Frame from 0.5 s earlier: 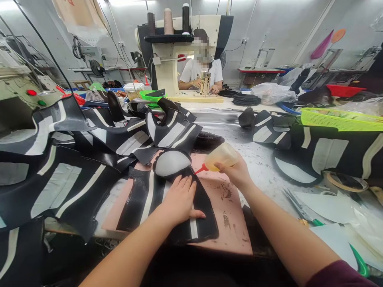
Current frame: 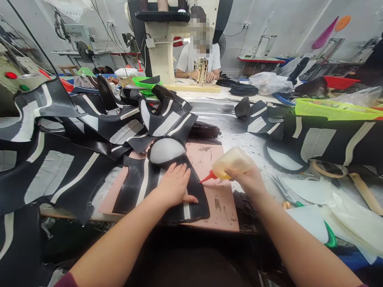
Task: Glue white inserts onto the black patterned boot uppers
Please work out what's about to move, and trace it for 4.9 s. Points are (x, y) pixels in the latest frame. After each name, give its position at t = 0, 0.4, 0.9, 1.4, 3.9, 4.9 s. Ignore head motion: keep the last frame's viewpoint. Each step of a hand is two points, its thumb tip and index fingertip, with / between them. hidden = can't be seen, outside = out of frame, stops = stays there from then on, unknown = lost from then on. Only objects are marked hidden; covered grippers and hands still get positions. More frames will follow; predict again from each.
glue squeeze bottle with red nozzle: (229, 165) (241, 182) (251, 166) (258, 153) stops
black patterned boot upper: (163, 185) (162, 182) (162, 181) (173, 163) hidden hidden
black patterned boot upper: hidden hidden hidden hidden outside (243, 210)
left hand: (197, 202)/(189, 170) (197, 206)/(190, 169) (192, 196)/(190, 170) (174, 154)/(186, 150) unknown
right hand: (224, 168)/(230, 161) (236, 187)/(242, 177) (248, 169)/(252, 157) (271, 154)/(267, 155) outside (256, 184)/(258, 180)

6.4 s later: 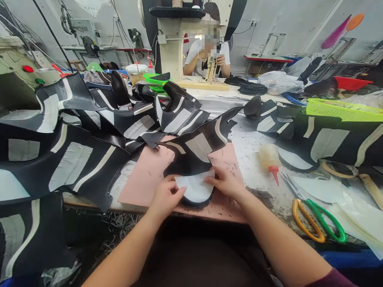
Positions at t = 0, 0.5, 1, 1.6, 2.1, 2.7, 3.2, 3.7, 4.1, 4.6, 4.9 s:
glue squeeze bottle with red nozzle: (269, 159) (269, 159) (269, 159) (271, 155) (334, 166) (262, 151) (239, 142) (242, 151) (247, 169) (261, 183) (274, 190)
black patterned boot upper: (196, 158) (195, 160) (194, 171) (158, 157) (166, 167) (161, 174) (160, 175) (161, 176) (163, 175) (163, 175) (166, 174)
white half-round insert: (195, 187) (195, 190) (191, 199) (120, 186) stops
left hand: (185, 187)/(178, 197) (182, 191)/(183, 183) (183, 225)/(187, 201) (194, 178)/(189, 160) (181, 191)/(188, 186) (205, 192)/(210, 175) (204, 196)/(210, 178) (203, 197)/(207, 181) (204, 197)/(207, 182) (204, 197)/(207, 181) (206, 192)/(199, 176)
right hand: (205, 178)/(207, 177) (204, 179)/(204, 173) (212, 169)/(208, 159) (265, 149)/(273, 155) (346, 170)/(323, 161) (258, 154)/(256, 149) (235, 143)/(241, 141) (237, 153)/(244, 150) (242, 172)/(247, 167) (255, 192)/(261, 175) (272, 198)/(271, 184)

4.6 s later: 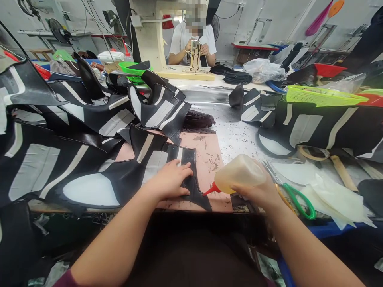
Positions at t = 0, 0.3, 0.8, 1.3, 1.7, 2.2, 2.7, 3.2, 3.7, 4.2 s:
glue squeeze bottle with red nozzle: (237, 175) (249, 180) (287, 180) (277, 177) (252, 160) (213, 137) (213, 141) (213, 146) (216, 150) (223, 159)
black patterned boot upper: (142, 174) (142, 172) (147, 174) (145, 178) (152, 184) (153, 186) (155, 185) (154, 184) stops
left hand: (186, 192)/(189, 177) (187, 188)/(180, 172) (118, 185)/(134, 183) (176, 205)/(178, 194) (179, 189)/(179, 167) (183, 194)/(177, 155) (184, 194)/(180, 161) stops
right hand: (230, 185)/(238, 167) (246, 189)/(248, 175) (306, 188)/(285, 170) (290, 181)/(272, 163) (257, 162)/(246, 151) (211, 138)/(213, 135) unknown

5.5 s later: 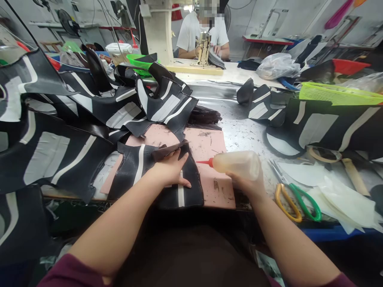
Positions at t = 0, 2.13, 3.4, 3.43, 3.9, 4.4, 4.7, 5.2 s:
glue squeeze bottle with red nozzle: (236, 164) (232, 139) stops
black patterned boot upper: hidden outside (193, 141) (193, 140) (190, 139) (189, 141) (189, 141) (188, 147)
white half-round insert: hidden hidden hidden hidden (346, 191) (360, 201) (216, 179) (177, 187)
right hand: (227, 169)/(239, 154) (359, 257)/(361, 264) (267, 164)/(264, 164) (288, 161)/(285, 160) (367, 198)/(365, 196) outside (238, 171)/(236, 171) (193, 178)/(196, 181)

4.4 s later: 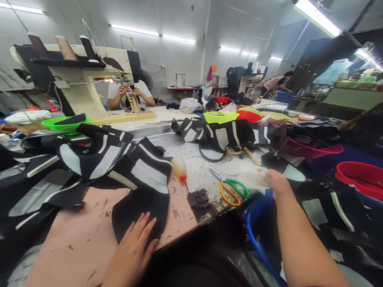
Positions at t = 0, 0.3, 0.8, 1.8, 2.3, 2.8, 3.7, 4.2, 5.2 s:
glue squeeze bottle with red nozzle: (179, 169) (179, 169) (179, 169) (179, 169) (193, 160) (188, 166) (178, 166) (179, 170) (189, 195)
black patterned boot upper: (142, 187) (141, 188) (143, 194) (130, 208) (92, 236) (97, 231) (98, 236) (99, 236) (100, 229)
white half-round insert: (254, 179) (163, 215) (139, 243) (115, 264) (14, 277) stops
left hand: (154, 236)/(156, 220) (154, 241)/(151, 225) (130, 237)/(130, 242) (102, 269)/(114, 252) (147, 224)/(147, 207) (148, 229)/(157, 204) (164, 230)/(161, 199) (163, 231)/(158, 201) (164, 238)/(161, 197)
right hand: (268, 169)/(264, 171) (184, 197)/(186, 196) (156, 225)/(161, 226) (181, 167)/(184, 163) (194, 157)/(189, 161) (192, 162)/(190, 161) (172, 170)/(184, 165) (174, 173)/(185, 168) (183, 205)/(192, 191)

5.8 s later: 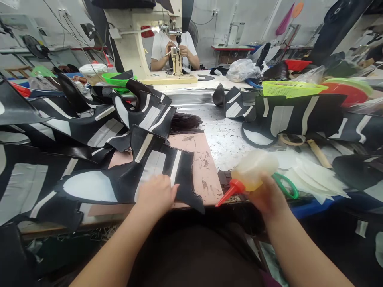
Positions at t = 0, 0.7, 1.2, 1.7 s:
glue squeeze bottle with red nozzle: (253, 171) (267, 167) (229, 149) (190, 137)
black patterned boot upper: (139, 174) (132, 192) (137, 186) (138, 192)
left hand: (177, 184)/(168, 185) (166, 191)/(167, 176) (178, 194)/(173, 173) (179, 196)/(171, 176)
right hand: (260, 171)/(246, 163) (273, 171)/(258, 159) (227, 151)/(224, 145) (184, 139)/(193, 134)

